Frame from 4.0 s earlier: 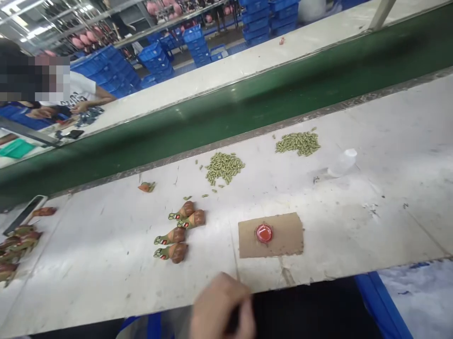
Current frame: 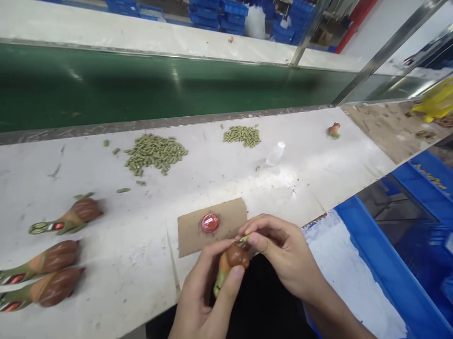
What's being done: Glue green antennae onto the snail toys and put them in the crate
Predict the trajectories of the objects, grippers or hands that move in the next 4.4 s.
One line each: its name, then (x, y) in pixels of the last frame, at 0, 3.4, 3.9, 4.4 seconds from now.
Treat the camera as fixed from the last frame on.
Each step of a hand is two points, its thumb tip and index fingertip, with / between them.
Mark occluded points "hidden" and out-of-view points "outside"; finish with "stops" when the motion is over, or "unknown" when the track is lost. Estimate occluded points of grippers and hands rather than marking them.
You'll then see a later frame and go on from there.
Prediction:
brown and green snail toy: (233, 262) hidden (173, 294) (168, 283)
small green antenna piece: (244, 241) hidden (173, 271) (159, 263)
right hand: (243, 237)/(242, 239) (232, 147)/(221, 140) (227, 148)/(225, 153) (218, 209)/(222, 213)

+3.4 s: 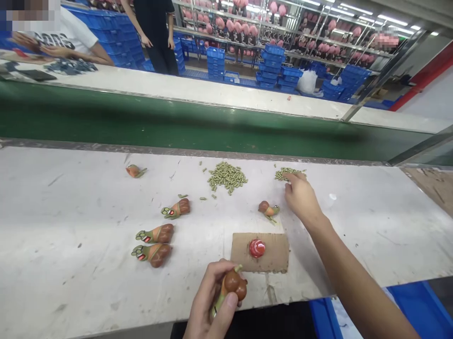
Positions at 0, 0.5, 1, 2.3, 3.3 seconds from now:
brown and green snail toy: hidden (235, 292) (234, 279) (251, 278) (258, 278)
small green antenna piece: hidden (244, 271) (236, 260) (248, 260) (256, 260)
small green antenna piece: hidden hidden (284, 237) (263, 242) (271, 267)
right hand: (288, 184)/(279, 176) (282, 183)/(279, 186) (285, 236)/(285, 240) (269, 243)/(262, 252) (272, 264)/(271, 264)

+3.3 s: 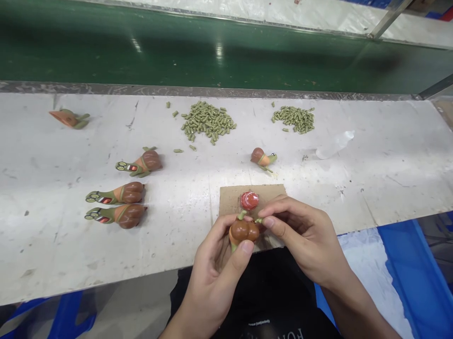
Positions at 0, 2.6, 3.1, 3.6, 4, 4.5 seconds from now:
brown and green snail toy: (263, 158) (263, 158) (263, 158) (263, 158) (256, 151) (177, 201)
right hand: (261, 218)/(259, 219) (362, 209)/(365, 213) (367, 206)/(370, 210) unknown

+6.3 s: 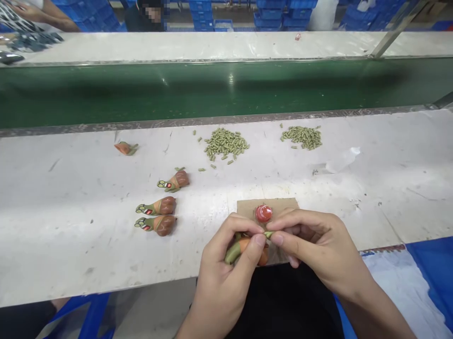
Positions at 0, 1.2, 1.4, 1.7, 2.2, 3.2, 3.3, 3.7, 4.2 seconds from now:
brown and green snail toy: (246, 250) (248, 245) (249, 241) (254, 241) (256, 243) (218, 220) (219, 223) (221, 223) (224, 227)
small green antenna piece: (268, 234) (271, 208) (273, 216) (272, 224) (271, 226) (223, 205) (225, 207) (230, 207) (230, 211)
left hand: (262, 230)/(264, 240) (261, 240)/(258, 229) (262, 237)/(258, 226) (266, 238)/(264, 228) (269, 241)/(267, 230) (225, 219)/(219, 211) (224, 220)/(219, 211) (231, 220)/(226, 214) (233, 225)/(227, 221)
right hand: (265, 235)/(265, 231) (275, 209)/(268, 216) (274, 211)/(271, 215) (273, 218)/(273, 221) (270, 222)/(271, 223) (301, 150)/(290, 140) (299, 148)/(289, 143) (298, 151)/(291, 151) (302, 171)/(295, 168)

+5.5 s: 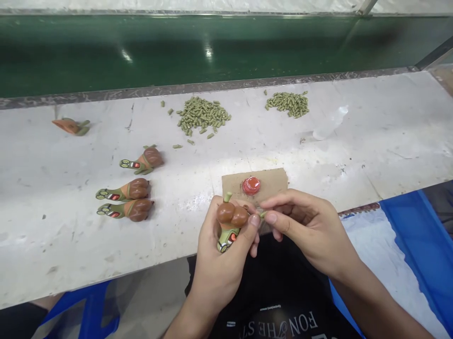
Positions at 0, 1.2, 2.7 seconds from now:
brown and green snail toy: (231, 220) (227, 217) (278, 248)
small green antenna piece: (261, 215) (256, 187) (290, 229)
left hand: (257, 210)/(250, 219) (240, 215)/(240, 211) (299, 250)/(287, 238)
right hand: (261, 217)/(259, 210) (261, 185)/(255, 189) (306, 242)/(302, 231)

